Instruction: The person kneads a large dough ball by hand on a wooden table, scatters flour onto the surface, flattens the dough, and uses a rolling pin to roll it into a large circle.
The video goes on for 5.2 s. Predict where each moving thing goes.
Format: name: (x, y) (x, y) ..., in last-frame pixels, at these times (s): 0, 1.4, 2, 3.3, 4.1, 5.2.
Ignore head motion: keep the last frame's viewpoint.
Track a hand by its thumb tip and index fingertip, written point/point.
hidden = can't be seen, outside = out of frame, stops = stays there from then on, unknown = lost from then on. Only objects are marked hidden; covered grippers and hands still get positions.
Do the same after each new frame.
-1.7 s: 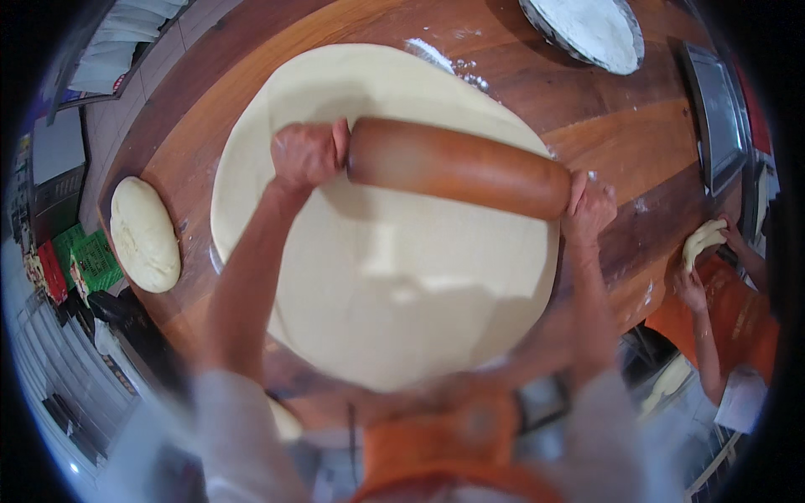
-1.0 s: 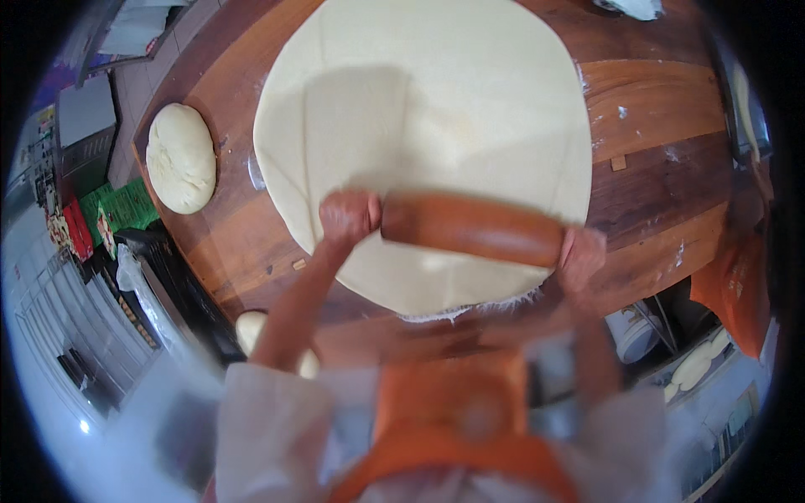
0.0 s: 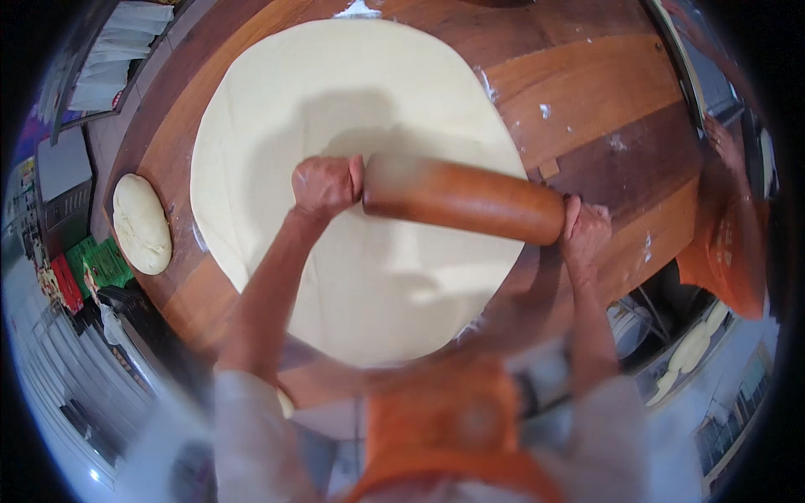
wooden rolling pin: (463, 199) (371, 305) (195, 254) (221, 165) (407, 191) (266, 84)
left hand: (357, 156)/(342, 183) (350, 358)/(362, 367) (192, 313)/(198, 315) (191, 230)/(208, 245) (372, 284)/(383, 298) (201, 140)/(210, 164)
right hand: (573, 198)/(570, 215) (362, 210)/(383, 216) (180, 157)/(198, 148) (245, 61)/(266, 56) (408, 70)/(419, 74) outside

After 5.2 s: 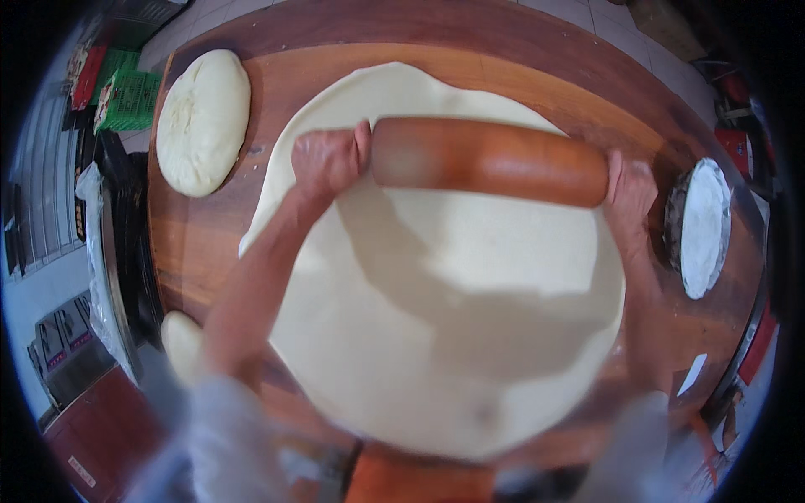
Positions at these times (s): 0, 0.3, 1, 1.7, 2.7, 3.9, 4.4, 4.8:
wooden rolling pin: (491, 158) (491, 53) (372, 401) (451, 354) (547, 224) (461, 384) (644, 222) (490, 427)
metal bowl of flour: (699, 228) (699, 228) (699, 228) (699, 228) (725, 217) (727, 258) stops
left hand: (370, 127)/(352, 158) (372, 26)/(354, 56) (290, 366)/(283, 373) (368, 287)/(345, 301) (480, 114)/(445, 128) (400, 299)/(382, 309) (602, 120)/(572, 119) (415, 353)/(399, 361)
right hand: (616, 159)/(616, 167) (606, 72)/(610, 81) (450, 421)/(457, 415) (521, 391)/(529, 385) (696, 272)/(686, 251) (521, 417)/(515, 428) (677, 291)/(668, 300) (572, 433)/(561, 437)

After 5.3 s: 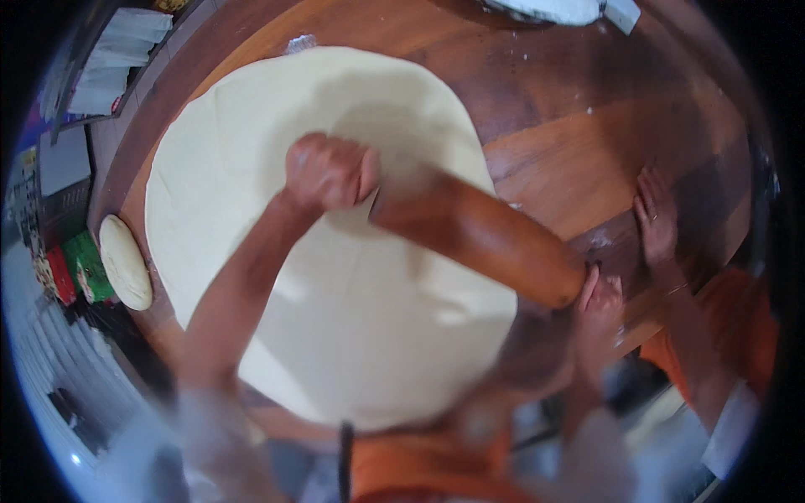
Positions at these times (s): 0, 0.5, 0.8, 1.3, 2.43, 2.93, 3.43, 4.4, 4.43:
wooden rolling pin: (479, 234) (396, 172) (367, 299) (498, 383) (560, 360) (409, 375) (476, 426) (365, 424) (361, 411)
left hand: (371, 148)/(352, 172) (248, 169)/(246, 196) (291, 344)/(299, 353) (435, 414)/(434, 419) (483, 395)/(477, 401) (341, 398)/(344, 407) (412, 433)/(408, 433) (296, 411)/(293, 415) (285, 393)/(281, 396)
right hand: (590, 277)/(583, 289) (550, 148)/(559, 162) (436, 206)/(462, 214) (562, 320)/(570, 324) (599, 243)/(607, 239) (483, 308)/(500, 302) (543, 361)/(558, 356) (449, 415)/(458, 412) (450, 405)/(459, 401)

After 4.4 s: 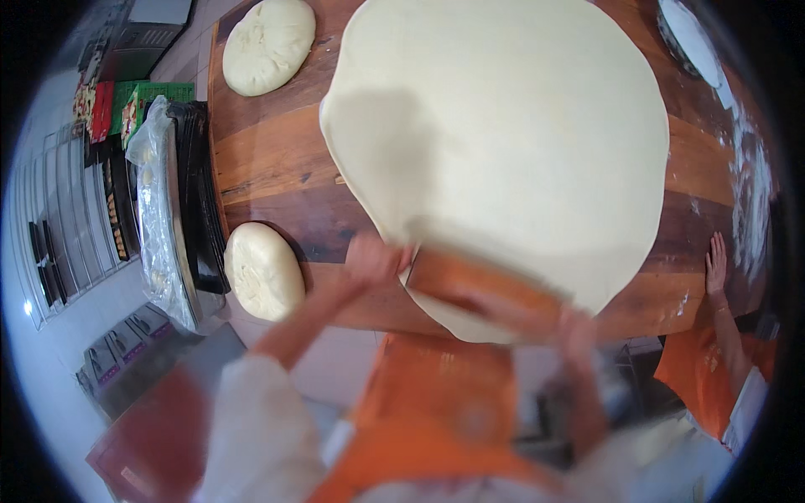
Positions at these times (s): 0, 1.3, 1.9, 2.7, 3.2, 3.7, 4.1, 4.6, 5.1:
wooden rolling pin: (485, 292) (431, 189) (393, 269) (292, 100) (381, 101) (361, 76) (537, 228) (617, 329) (466, 104)
left hand: (410, 246)/(394, 254) (370, 117)/(357, 124) (323, 247)/(316, 260) (246, 152)/(252, 172) (328, 163)/(331, 183) (303, 137)/(313, 156) (460, 268)/(460, 287) (567, 355)/(557, 366) (385, 147)/(390, 174)
right hand: (563, 312)/(568, 313) (500, 262)/(503, 252) (480, 290)/(483, 280) (359, 33)/(346, 32) (439, 27)/(431, 20) (418, 2)/(407, 0) (596, 162)/(589, 155) (666, 284)/(663, 278) (528, 43)/(522, 41)

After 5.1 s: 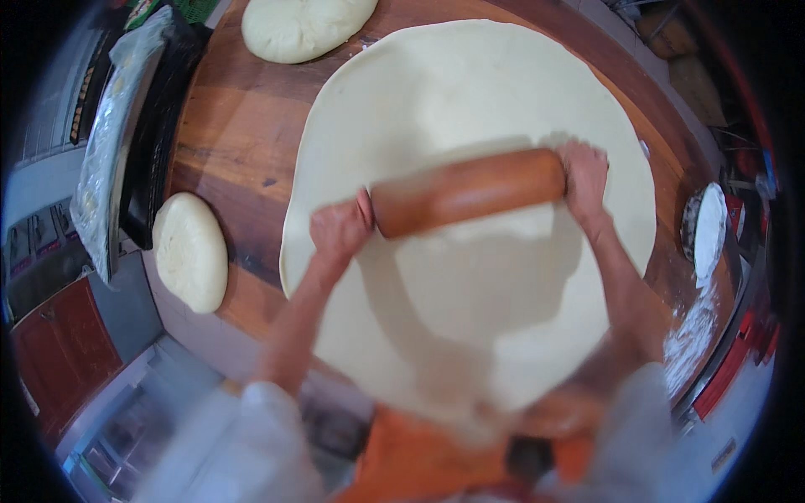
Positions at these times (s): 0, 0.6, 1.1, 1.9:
wooden rolling pin: (468, 191) (487, 212) (538, 391) (508, 79)
left hand: (363, 191)/(353, 218) (385, 237)/(377, 259) (470, 400)/(462, 398) (405, 64)/(385, 90)
right hand: (564, 164)/(560, 158) (574, 171)/(571, 164) (600, 364)/(599, 360) (595, 86)/(595, 77)

